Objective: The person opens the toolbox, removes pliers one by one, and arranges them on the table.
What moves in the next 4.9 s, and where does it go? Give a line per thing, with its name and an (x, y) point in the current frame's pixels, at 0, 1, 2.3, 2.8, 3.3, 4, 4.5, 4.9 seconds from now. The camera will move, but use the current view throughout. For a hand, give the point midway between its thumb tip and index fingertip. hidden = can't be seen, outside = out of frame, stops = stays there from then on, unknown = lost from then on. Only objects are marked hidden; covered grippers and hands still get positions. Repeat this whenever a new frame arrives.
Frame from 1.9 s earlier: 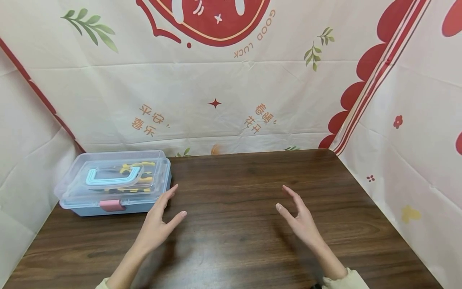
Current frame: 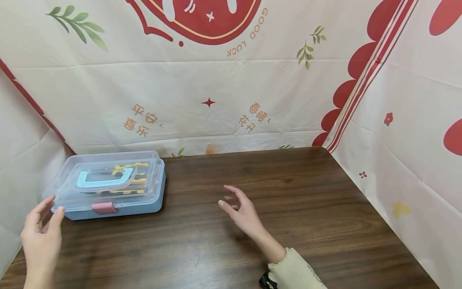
blue toolbox with clear lid: (108, 185) (108, 185) (105, 185) (105, 185) (112, 185) (143, 185) (163, 186) (178, 187)
right hand: (229, 194) (194, 197) (162, 189) (160, 190) (167, 187) (196, 186) (216, 187) (230, 189)

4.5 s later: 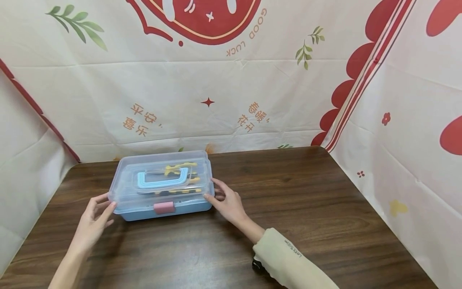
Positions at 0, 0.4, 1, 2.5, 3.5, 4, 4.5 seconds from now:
blue toolbox with clear lid: (163, 185) (178, 186) (198, 189) (219, 207) stops
left hand: (119, 199) (136, 200) (158, 204) (176, 229) (179, 207) stops
right hand: (215, 186) (230, 189) (249, 193) (275, 214) (276, 209) (232, 248) (234, 243)

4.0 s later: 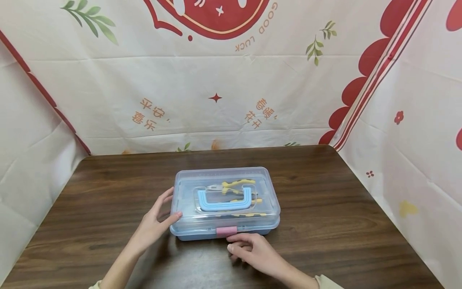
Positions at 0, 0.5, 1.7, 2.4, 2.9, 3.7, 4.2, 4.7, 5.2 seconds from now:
left hand: (185, 200) (185, 200) (185, 200) (185, 200) (185, 200) (185, 201) (185, 201) (184, 204) (189, 216)
right hand: (236, 243) (239, 238) (239, 236) (239, 236) (240, 247) (241, 244) (243, 242) (249, 246) (269, 219)

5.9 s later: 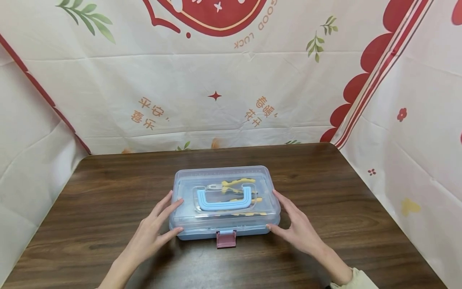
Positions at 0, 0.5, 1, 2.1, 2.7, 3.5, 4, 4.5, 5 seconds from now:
blue toolbox with clear lid: (224, 203) (224, 202) (224, 202) (224, 201) (223, 199) (223, 191) stops
left hand: (190, 215) (188, 212) (186, 200) (185, 193) (185, 177) (180, 149) (182, 151) (183, 152) (184, 155)
right hand: (277, 209) (278, 206) (278, 200) (280, 187) (279, 172) (275, 142) (277, 142) (272, 148) (271, 148)

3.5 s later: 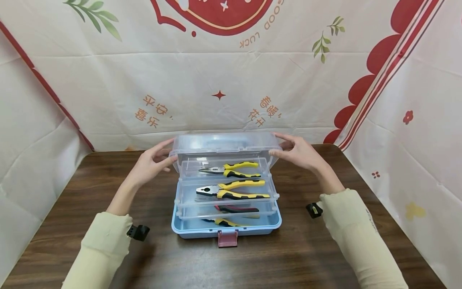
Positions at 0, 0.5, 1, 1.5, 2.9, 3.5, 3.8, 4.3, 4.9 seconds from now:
left hand: (184, 148) (185, 150) (186, 151) (187, 154) (190, 155) (191, 160) (191, 164) (191, 166) (188, 169)
right hand: (279, 143) (281, 142) (276, 149) (274, 148) (270, 151) (269, 155) (270, 158) stops

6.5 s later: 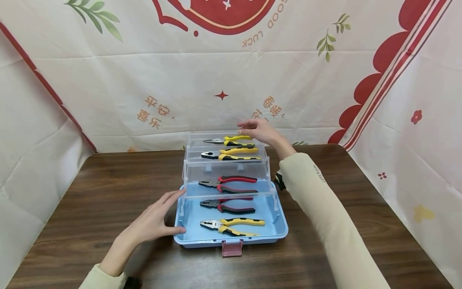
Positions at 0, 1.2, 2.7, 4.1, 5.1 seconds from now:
yellow and black needle-nose pliers: (231, 142) (230, 142) (230, 144) (231, 142) (244, 125)
right hand: (245, 129) (232, 137) (233, 140) (233, 139) (246, 121)

